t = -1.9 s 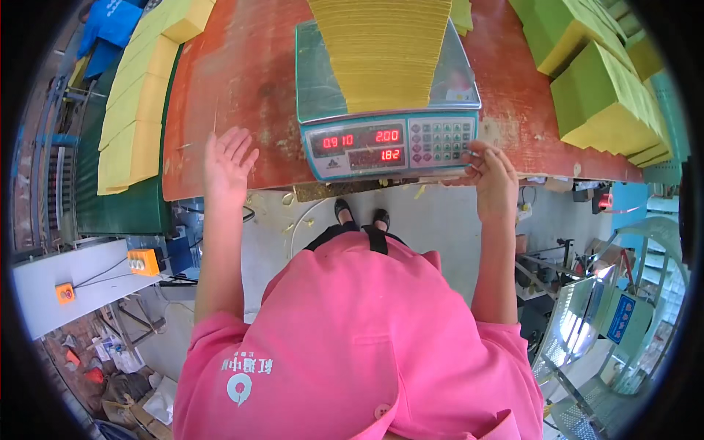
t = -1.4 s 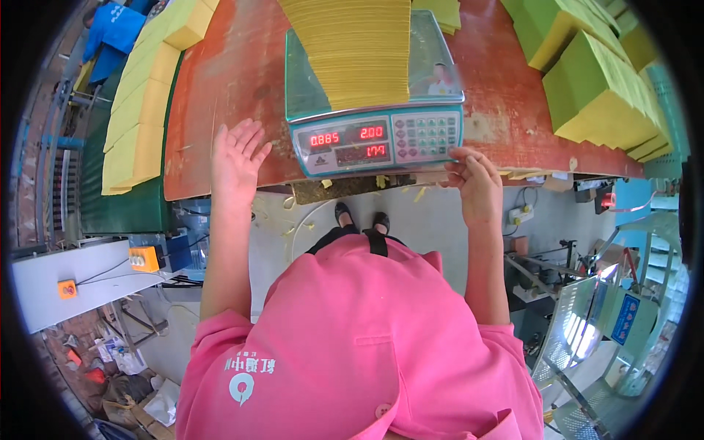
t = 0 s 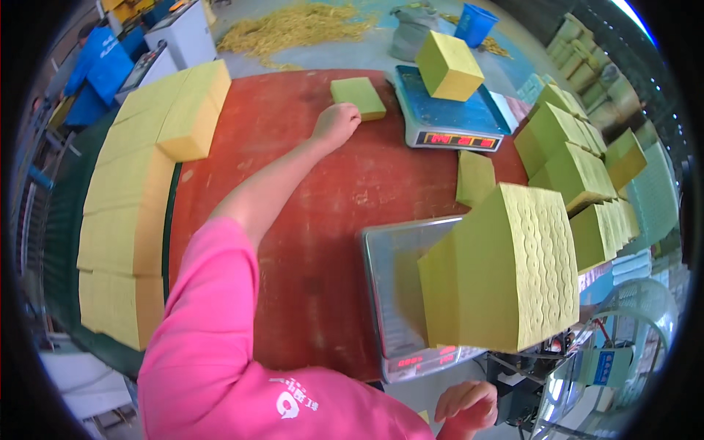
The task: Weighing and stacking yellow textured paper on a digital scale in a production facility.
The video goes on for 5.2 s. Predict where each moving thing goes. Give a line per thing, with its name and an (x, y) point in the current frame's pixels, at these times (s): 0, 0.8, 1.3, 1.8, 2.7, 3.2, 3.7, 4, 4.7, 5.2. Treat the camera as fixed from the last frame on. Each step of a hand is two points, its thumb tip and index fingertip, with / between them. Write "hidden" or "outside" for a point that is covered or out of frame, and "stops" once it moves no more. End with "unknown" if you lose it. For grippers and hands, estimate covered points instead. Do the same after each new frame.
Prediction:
tall yellow paper stack: (500, 275) (500, 275) (500, 275) (500, 275) (500, 275) (500, 275) (500, 275) (500, 275) (500, 275) (453, 269)
thin sheaf of yellow paper: hidden (355, 93) (340, 208) (343, 389) (531, 226) (526, 237) (521, 234) hidden hidden hidden
left hand: (359, 122)/(358, 119) (359, 108)/(359, 111) (305, 208)/(312, 209) (313, 431)/(285, 401) (511, 202)/(490, 215) (503, 212)/(483, 229) (373, 256)/(366, 257) (295, 290)/(308, 276) (375, 278)/(363, 250) (511, 236)/(482, 226)
right hand: (494, 410)/(463, 409) (446, 395)/(417, 384) (385, 354)/(351, 333) (375, 409)/(354, 390) (567, 262)/(568, 228) (562, 271)/(564, 245) (568, 291)/(570, 276) (552, 304)/(550, 292) (531, 297)/(526, 286) (494, 223)/(464, 219)

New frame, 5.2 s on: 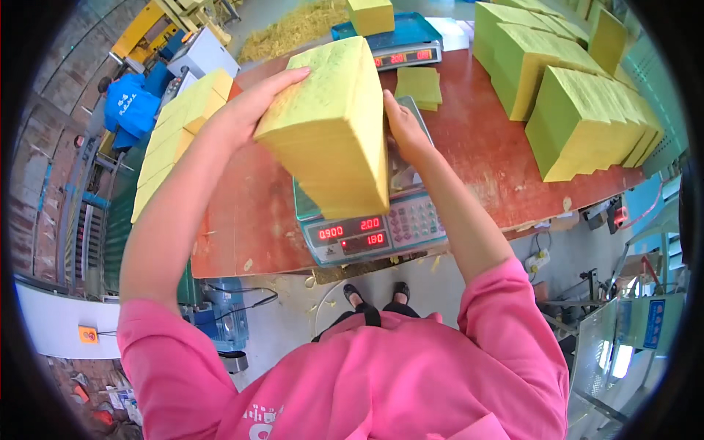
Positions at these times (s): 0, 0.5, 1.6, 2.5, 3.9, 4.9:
tall yellow paper stack: (333, 132) (339, 149) (227, 213) (211, 215) (237, 222) (245, 205)
left hand: (302, 72)/(316, 84) (303, 95)/(322, 109) (197, 235)/(203, 229) (191, 245)/(181, 223) (195, 233)/(209, 234) (211, 249)/(216, 239)
right hand: (385, 96)/(372, 107) (402, 205)/(382, 209) (260, 203)/(272, 195) (233, 230)/(250, 187) (261, 195)/(272, 194) (248, 232)/(262, 193)

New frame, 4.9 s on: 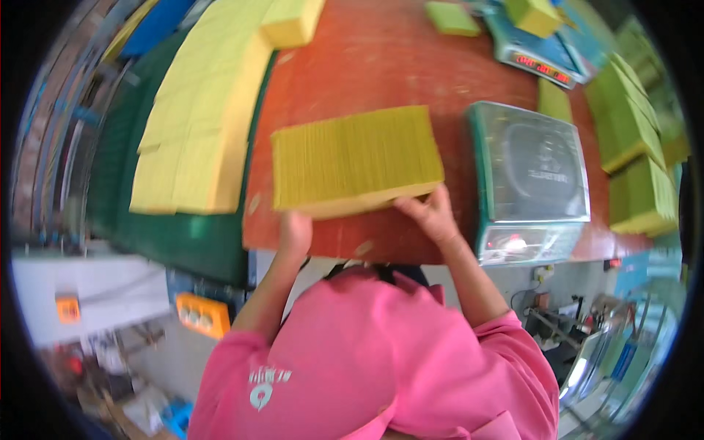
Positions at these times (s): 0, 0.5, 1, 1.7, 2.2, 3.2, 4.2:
tall yellow paper stack: (357, 161) (387, 142) (640, 201) (606, 150) (594, 136) (600, 119) (602, 126)
left hand: (274, 207)/(279, 193) (147, 141)/(159, 106) unknown
right hand: (388, 206)/(404, 157) (513, 214)/(484, 162) (618, 233)/(605, 211) (598, 174)/(585, 165) (591, 161)/(582, 154) (583, 158)/(590, 161) (500, 178)/(495, 150)

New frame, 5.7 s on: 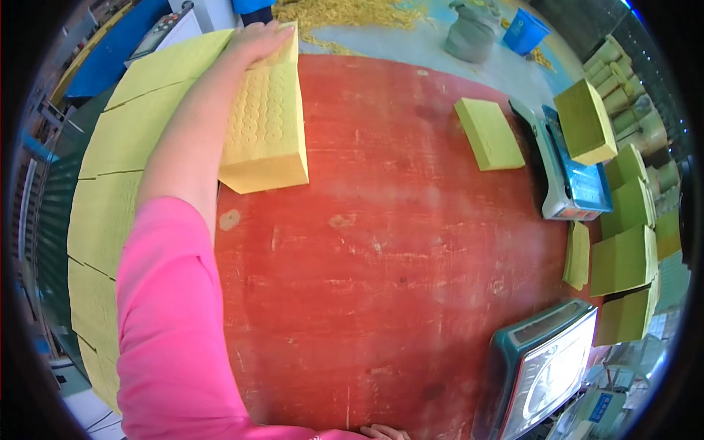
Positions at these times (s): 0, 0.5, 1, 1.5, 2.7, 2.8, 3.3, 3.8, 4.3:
short yellow paper stack: (264, 132) (346, 277) (382, 419) outside (589, 414) (585, 409) (572, 425) stops
short yellow paper stack: (275, 46) (346, 159) (379, 339) (425, 436) (425, 436) (425, 436) (410, 407) outside outside
left hand: (290, 34)/(276, 24) (375, 141)/(341, 103) (427, 335)/(389, 298) outside (540, 407)/(556, 381) (534, 408)/(549, 383) (432, 406)/(402, 403) outside outside
right hand: outside/(361, 434) (360, 437)/(359, 429) outside outside (584, 410)/(598, 409) (584, 402)/(597, 398) (575, 427)/(595, 420) outside/(426, 439) outside

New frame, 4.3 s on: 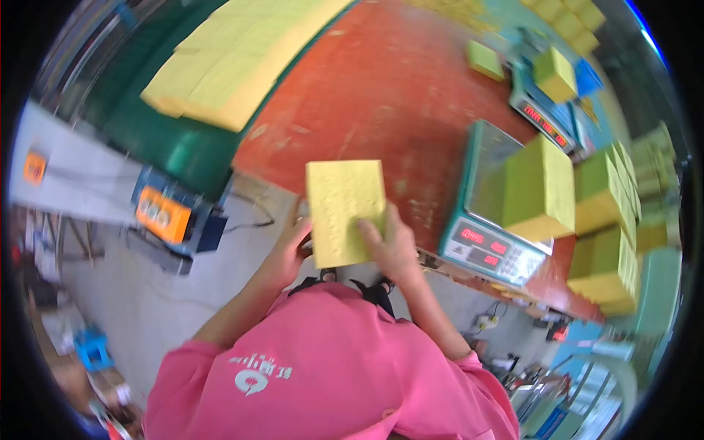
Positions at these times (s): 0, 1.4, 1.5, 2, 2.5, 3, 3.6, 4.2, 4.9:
short yellow paper stack: (347, 212) (577, 173) (576, 173) (582, 174) (571, 171) (558, 154) (569, 149) stops
left hand: (307, 218)/(304, 198) (588, 146)/(556, 136) (588, 148)/(555, 136) (588, 143)/(561, 134) (561, 128)/(546, 128) (530, 137)/(527, 133) (365, 189)/(367, 195) (402, 203)/(406, 208) (435, 192)/(437, 194)
right hand: (361, 222)/(378, 201) (579, 165)/(563, 162) (579, 165)/(563, 163) (580, 167)/(563, 165) (570, 173)/(557, 164) (573, 167)/(554, 147) (504, 308)/(498, 300) (471, 309)/(466, 301) (466, 296)/(456, 289)

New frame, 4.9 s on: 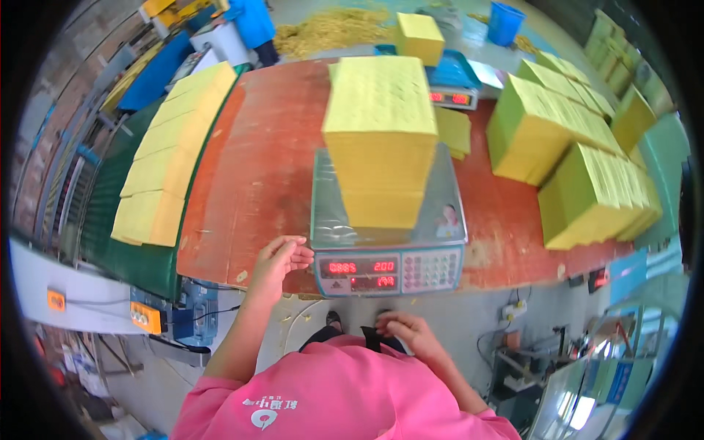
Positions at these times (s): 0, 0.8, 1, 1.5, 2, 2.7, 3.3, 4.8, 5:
thin sheaf of yellow paper: hidden hidden hidden (353, 70) (329, 89) (277, 279) (282, 278) (393, 86) (384, 96)
left hand: (292, 241)/(304, 240) (340, 91)/(338, 92) (359, 87)/(357, 83) (359, 83)/(357, 83) (320, 96)/(320, 95) (284, 312)/(281, 304) (256, 292)/(268, 289) (351, 77)/(340, 93) (295, 152)/(298, 158)
right hand: (393, 322)/(383, 317) (273, 286)/(271, 267) (272, 290)/(273, 272) (273, 290)/(275, 272) (275, 285)/(276, 271) (302, 284)/(293, 281) (315, 293)/(309, 285) (437, 97)/(446, 77) (466, 187)/(462, 169)

